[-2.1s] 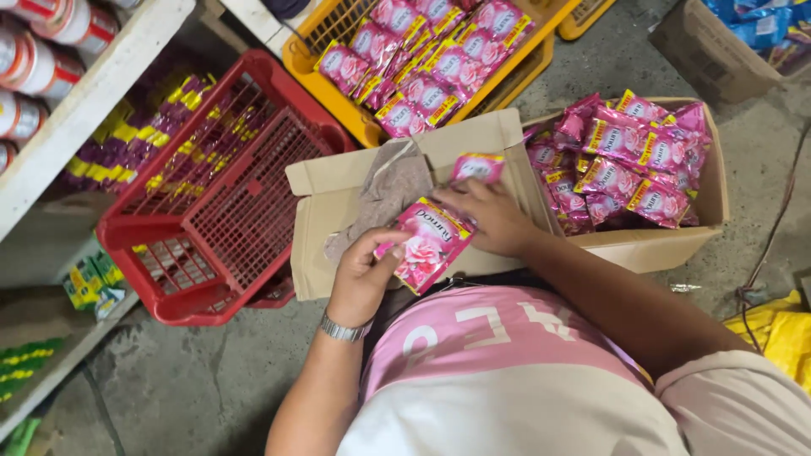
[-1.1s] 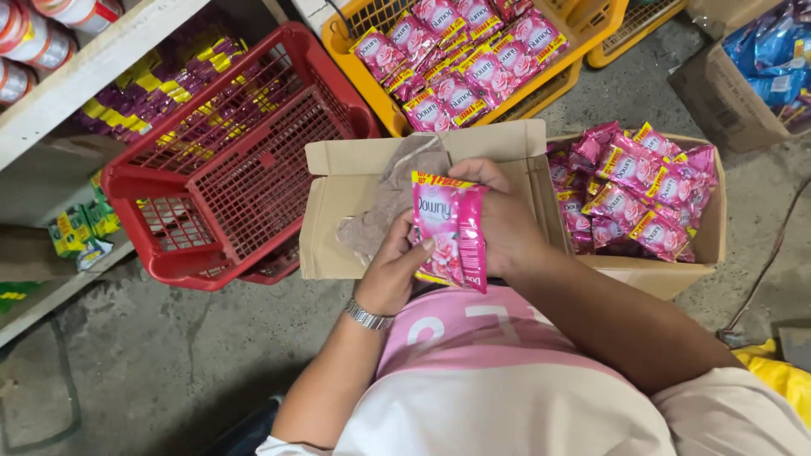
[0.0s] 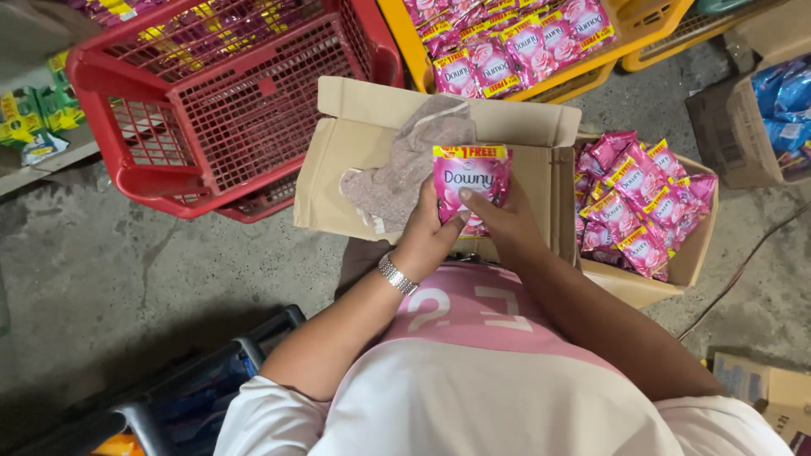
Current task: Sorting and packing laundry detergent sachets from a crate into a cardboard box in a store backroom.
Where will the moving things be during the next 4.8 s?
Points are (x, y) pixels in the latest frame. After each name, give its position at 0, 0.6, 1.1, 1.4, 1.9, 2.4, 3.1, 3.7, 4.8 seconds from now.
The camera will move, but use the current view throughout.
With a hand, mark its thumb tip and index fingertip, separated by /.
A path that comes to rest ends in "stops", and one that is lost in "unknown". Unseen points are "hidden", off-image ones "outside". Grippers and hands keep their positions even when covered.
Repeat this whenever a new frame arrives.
folded strip of pink Downy sachets: (471, 187) (564, 150) (470, 211) (476, 222) (482, 204) (527, 195) (527, 208) (512, 236) (508, 215)
brownish-grey cloth rag: (403, 167) (403, 167) (403, 167) (403, 167) (403, 167) (403, 167) (421, 171) (486, 191) (442, 201)
left hand: (467, 216)/(448, 169) (446, 215)/(446, 179) (425, 195)/(452, 179) (451, 216)/(460, 183) (487, 238)/(474, 176) (471, 205)/(469, 152) (433, 187)/(443, 163) (486, 206)/(494, 175) (445, 186)/(458, 161)
right hand: (461, 197)/(477, 171) (570, 154)/(580, 139) (471, 232)/(487, 191) (473, 215)/(489, 175) (517, 178)/(479, 178) (555, 184)/(513, 173) (555, 200)/(529, 191) (500, 221)/(499, 217) (508, 212)/(520, 213)

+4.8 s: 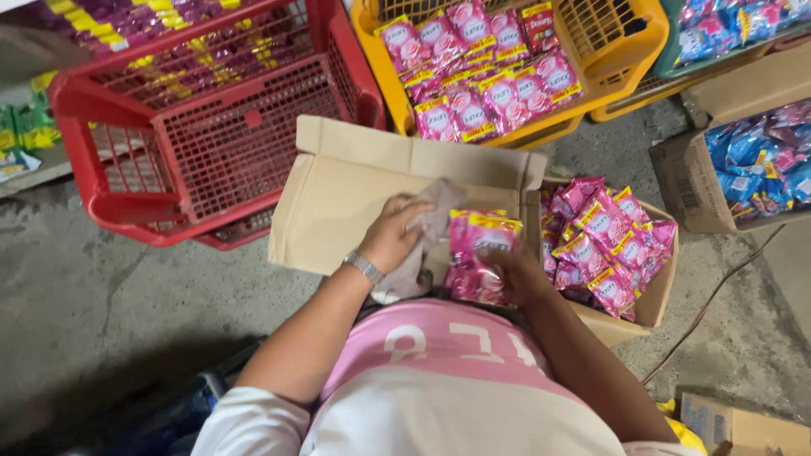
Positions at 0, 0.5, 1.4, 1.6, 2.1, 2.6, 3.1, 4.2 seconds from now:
folded strip of pink Downy sachets: (483, 256) (583, 131) (553, 53) stops
brownish-grey cloth rag: (421, 241) (414, 214) (420, 194) (422, 194) (420, 198) (416, 201) (416, 201) (396, 231)
left hand: (424, 227)/(436, 204) (412, 209)/(417, 188) (404, 201)/(407, 185) (405, 201)/(408, 184) (401, 204)/(405, 188) (400, 209)/(402, 189) (400, 208)/(402, 190) (374, 223)/(376, 207)
right hand: (483, 253)/(494, 254) (595, 125)/(599, 139) (530, 102)/(535, 64) (520, 86)/(531, 63) (469, 106)/(472, 83) (513, 59)/(525, 52) (507, 78)/(504, 71) (520, 89)/(527, 76)

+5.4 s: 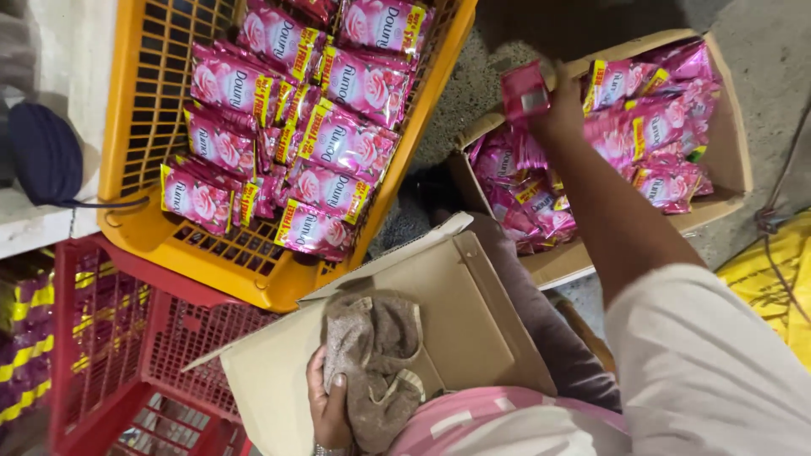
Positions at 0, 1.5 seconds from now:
brownish-grey cloth rag: (371, 365) (360, 386)
long strip of pink Downy sachets: (570, 124) outside
right hand: (525, 115)/(553, 75) outside

